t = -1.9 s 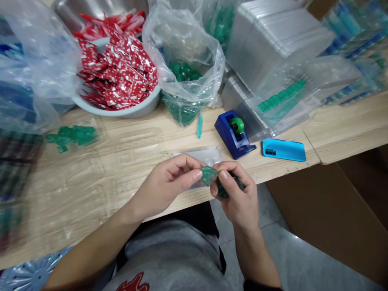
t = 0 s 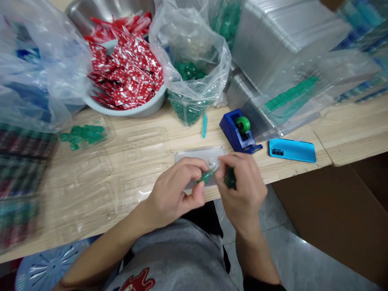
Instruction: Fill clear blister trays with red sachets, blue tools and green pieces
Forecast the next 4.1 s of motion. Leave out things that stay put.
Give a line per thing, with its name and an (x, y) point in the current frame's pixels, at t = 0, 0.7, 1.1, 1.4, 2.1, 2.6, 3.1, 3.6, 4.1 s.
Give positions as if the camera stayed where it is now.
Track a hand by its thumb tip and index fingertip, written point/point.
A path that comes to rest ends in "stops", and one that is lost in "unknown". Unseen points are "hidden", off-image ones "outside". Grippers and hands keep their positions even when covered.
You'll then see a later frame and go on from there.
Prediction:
small translucent green piece: (206, 175) (204, 180) (188, 185) (183, 167) (182, 164) hidden hidden hidden hidden
bunch of green pieces: (230, 178) (231, 188) (214, 189) (230, 183) (215, 179) (212, 174) (217, 180) (220, 178) (226, 176)
small translucent green piece: hidden hidden hidden hidden hidden (203, 167) (201, 165) (207, 168) (218, 161)
left hand: (199, 184)/(200, 194) (208, 189)/(197, 189) (190, 190)/(191, 180) (187, 171)/(186, 165) (184, 165)/(188, 159) (199, 177)/(203, 177) (200, 166)/(191, 165) (204, 175)/(204, 165) (190, 167)/(196, 166)
right hand: (230, 159)/(222, 158) (210, 181)/(207, 180) (201, 185)/(200, 188) (218, 175)/(218, 179) (224, 161)/(207, 163) (227, 156)/(204, 154) (210, 171)/(207, 164) (212, 163)/(212, 163) (226, 158)/(226, 160)

